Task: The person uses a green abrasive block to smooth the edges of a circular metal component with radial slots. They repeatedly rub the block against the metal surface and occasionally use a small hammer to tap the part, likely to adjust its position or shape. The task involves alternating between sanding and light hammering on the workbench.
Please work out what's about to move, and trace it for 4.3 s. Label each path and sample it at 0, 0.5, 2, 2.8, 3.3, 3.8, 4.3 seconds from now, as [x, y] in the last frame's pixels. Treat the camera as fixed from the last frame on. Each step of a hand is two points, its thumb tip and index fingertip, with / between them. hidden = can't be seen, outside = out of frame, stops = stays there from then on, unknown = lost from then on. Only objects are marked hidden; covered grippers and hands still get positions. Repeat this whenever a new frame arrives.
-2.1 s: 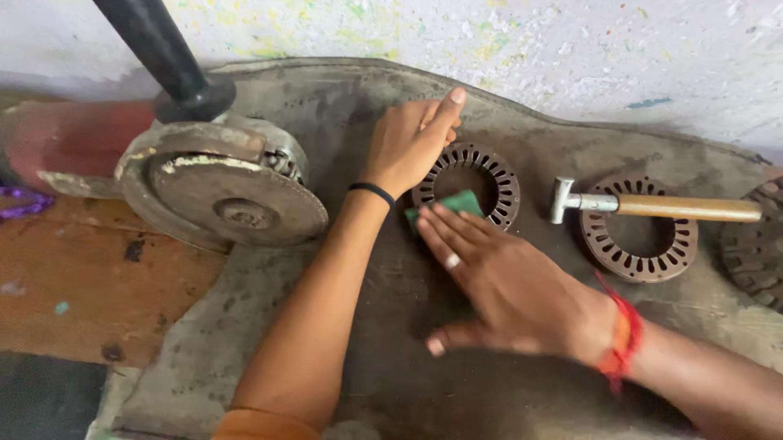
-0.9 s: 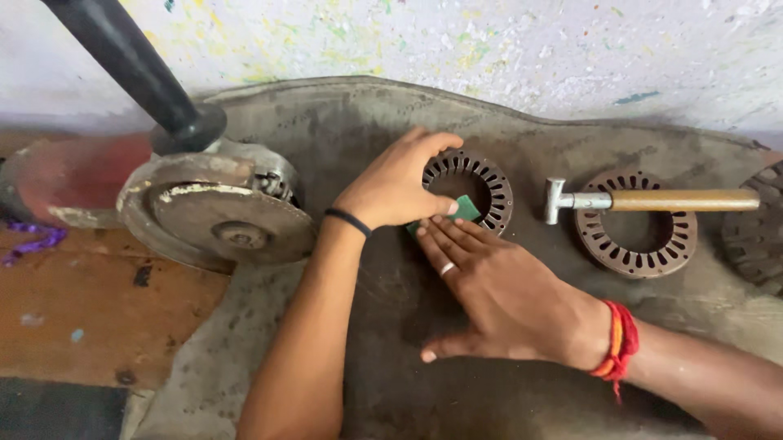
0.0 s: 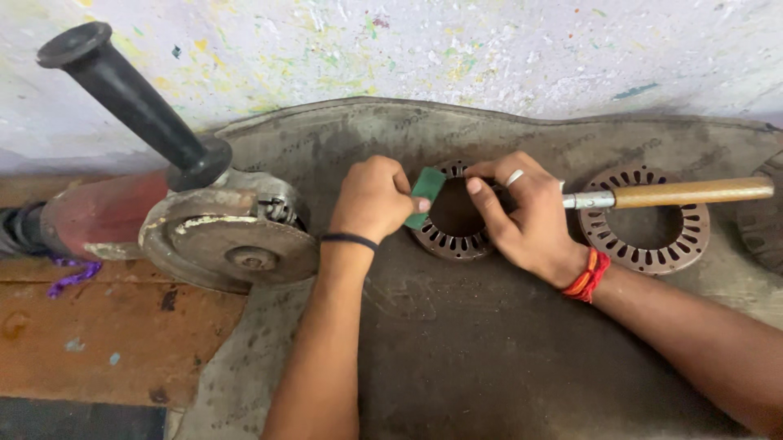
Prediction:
green abrasive strip: [423, 198] hidden [473, 217] hidden hidden [481, 178] [482, 190]
left hand: [427, 206]/[404, 196] [454, 200]/[433, 156] [539, 254]/[513, 200] [538, 229]/[494, 166] [545, 246]/[508, 176] [480, 189]/[469, 150] [462, 182]/[459, 159]
right hand: [475, 182]/[473, 173] [490, 172]/[486, 162] [557, 101]/[539, 113] [557, 103]/[538, 115] [555, 106]/[538, 116] [489, 156]/[485, 143] [503, 180]/[495, 173]

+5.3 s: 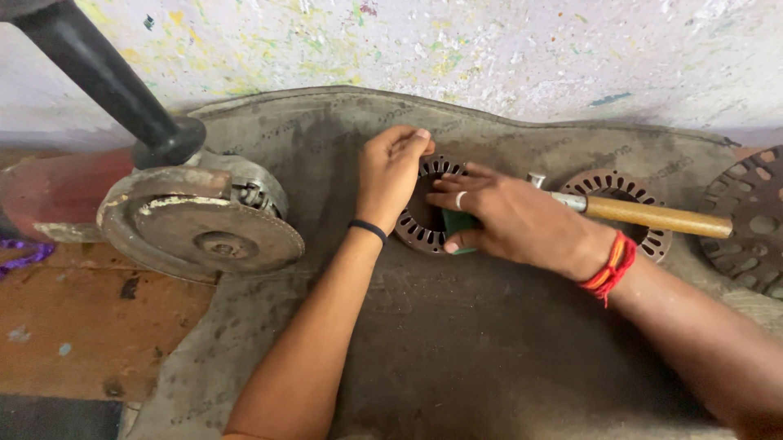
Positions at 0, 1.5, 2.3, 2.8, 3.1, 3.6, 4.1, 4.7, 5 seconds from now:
green abrasive strip: [460, 226] [415, 240] [427, 229] [426, 232] [423, 228] [421, 236] stops
left hand: [422, 133]/[428, 137] [412, 127]/[416, 131] stops
right hand: [450, 251]/[427, 195] [421, 324]/[413, 242] [436, 331]/[424, 230] [433, 347]/[420, 229] [435, 345]/[415, 229] [430, 355]/[420, 232] [453, 371]/[427, 242] [445, 370]/[417, 237] [452, 358]/[417, 237]

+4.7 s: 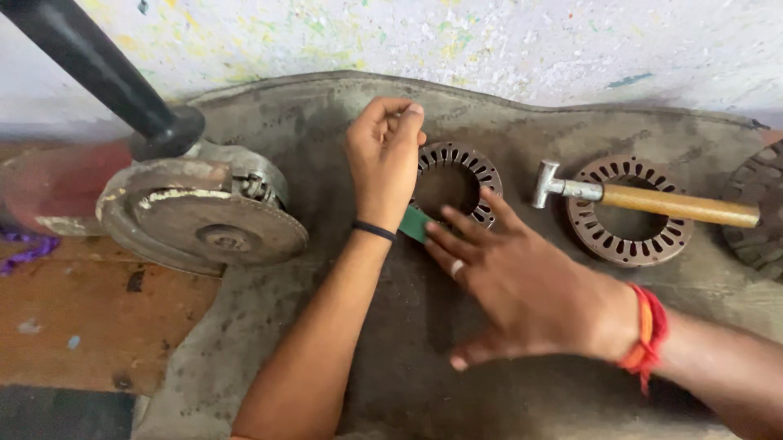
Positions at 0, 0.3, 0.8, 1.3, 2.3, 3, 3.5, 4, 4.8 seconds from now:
green abrasive strip: [428, 230] [425, 230] [429, 234] [433, 230] [429, 229] [421, 215] [420, 218] [423, 225] [449, 285]
slotted metal ring: [449, 192] [451, 195] [447, 195] [446, 193] [449, 193] [449, 193] [448, 196] [448, 194] [462, 203]
small wooden-handled hammer: [646, 200] [646, 200] [646, 200] [646, 200] [646, 200] [646, 200] [646, 200] [646, 200] [646, 219]
left hand: [415, 108]/[418, 110] [414, 107]/[418, 112] [416, 109]/[418, 110] [416, 109]/[418, 112] [373, 97]/[400, 91] [376, 90]/[407, 113] [393, 97]/[413, 119] [394, 99]/[414, 121] [456, 148]/[446, 141]
right hand: [449, 367]/[420, 230] [456, 354]/[420, 229] [460, 373]/[430, 235] [462, 367]/[438, 230] [462, 361]/[436, 231] [440, 342]/[428, 218] [451, 337]/[436, 221] [448, 346]/[433, 225] [614, 215]/[624, 213]

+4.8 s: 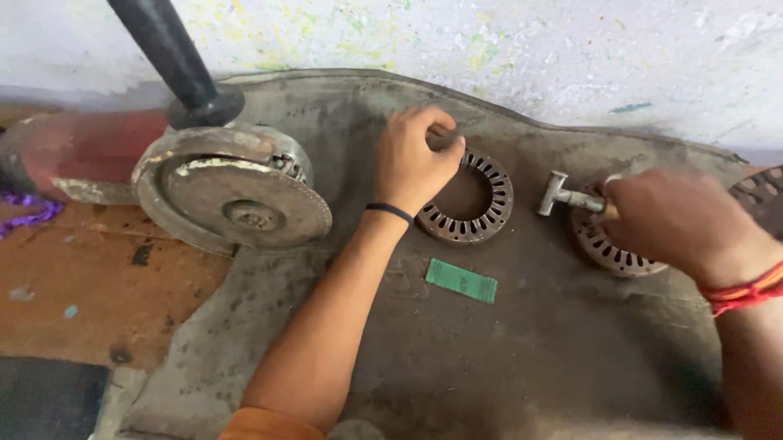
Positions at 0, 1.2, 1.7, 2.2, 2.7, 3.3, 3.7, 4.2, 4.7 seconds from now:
slotted metal ring: [462, 194] [446, 184] [447, 183] [449, 184] [451, 185] [451, 185] [451, 184] [452, 182] [439, 162]
small wooden-handled hammer: [642, 216] [525, 256] [522, 258] [523, 257] [522, 255] [518, 255] [521, 249] [563, 196] [534, 195]
left hand: [459, 138]/[449, 131] [400, 78]/[429, 99] [398, 81]/[429, 100] [399, 79]/[430, 102] [403, 81]/[431, 105] [402, 80]/[429, 103] [428, 113]/[436, 107] [464, 158]/[458, 122] [430, 129]/[403, 100]
right hand: [610, 212]/[620, 210] [493, 264]/[469, 197] [500, 263]/[477, 197] [507, 267]/[477, 209] [503, 249]/[478, 184] [495, 260]/[470, 197] [498, 259]/[476, 207] [549, 196]/[538, 167] [519, 212]/[513, 184]

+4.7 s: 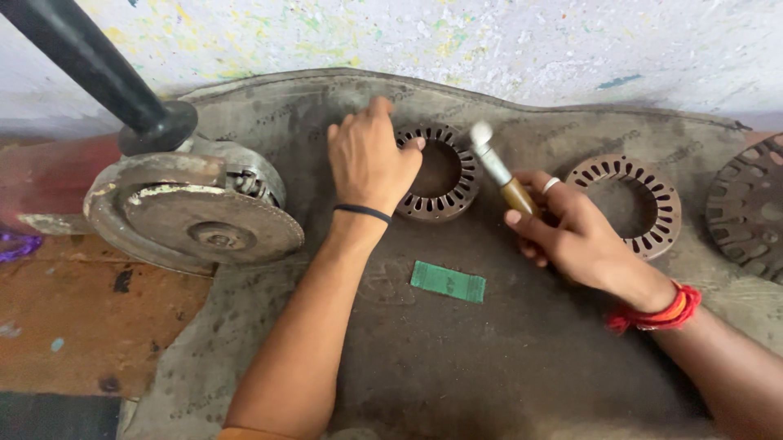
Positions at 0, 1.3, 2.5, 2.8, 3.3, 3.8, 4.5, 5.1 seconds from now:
green abrasive strip: [448, 282] [448, 282] [448, 282] [448, 282] [446, 273] [454, 220] [383, 219] [383, 215]
small wooden-handled hammer: [522, 203] [520, 240] [592, 179] [599, 185] stops
left hand: [418, 141]/[389, 113] [409, 113]/[406, 113] [430, 134]/[425, 111] [421, 119]/[420, 108] [416, 109]/[419, 112] [406, 99]/[404, 127] [400, 101]/[408, 116] [396, 98]/[408, 117]
right hand: [509, 220]/[503, 191] [503, 237]/[509, 245] [581, 175]/[597, 170] [469, 282]/[464, 248] [449, 301]/[435, 261] [453, 246]/[435, 213] [402, 287]/[388, 208] [396, 299]/[389, 209]

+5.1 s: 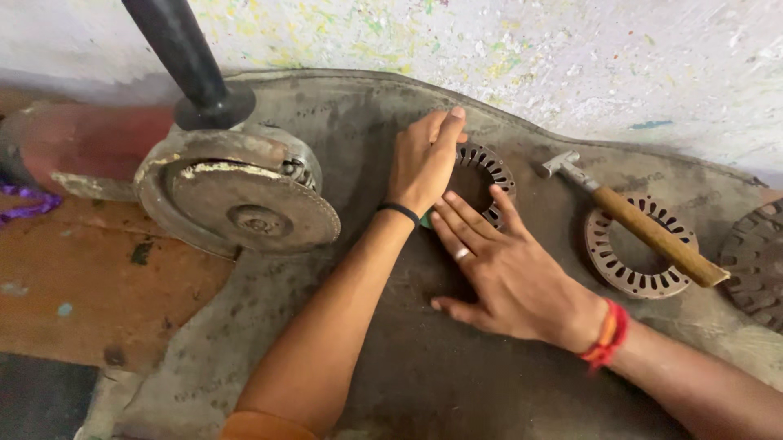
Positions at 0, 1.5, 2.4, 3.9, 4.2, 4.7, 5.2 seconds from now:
green abrasive strip: [428, 221] [484, 243] [484, 243] [450, 231] [450, 228] [460, 245] [478, 268]
left hand: [456, 111]/[458, 130] [467, 145]/[468, 129] [474, 136]/[468, 132] [436, 99]/[459, 122] [443, 100]/[463, 125] [432, 97]/[458, 119] [432, 99]/[456, 119]
right hand: [437, 306]/[440, 217] [472, 243]/[487, 222] [462, 234]/[496, 187] [433, 215]/[469, 176] [434, 214]/[470, 177] [441, 233]/[473, 201] [615, 224]/[641, 202]

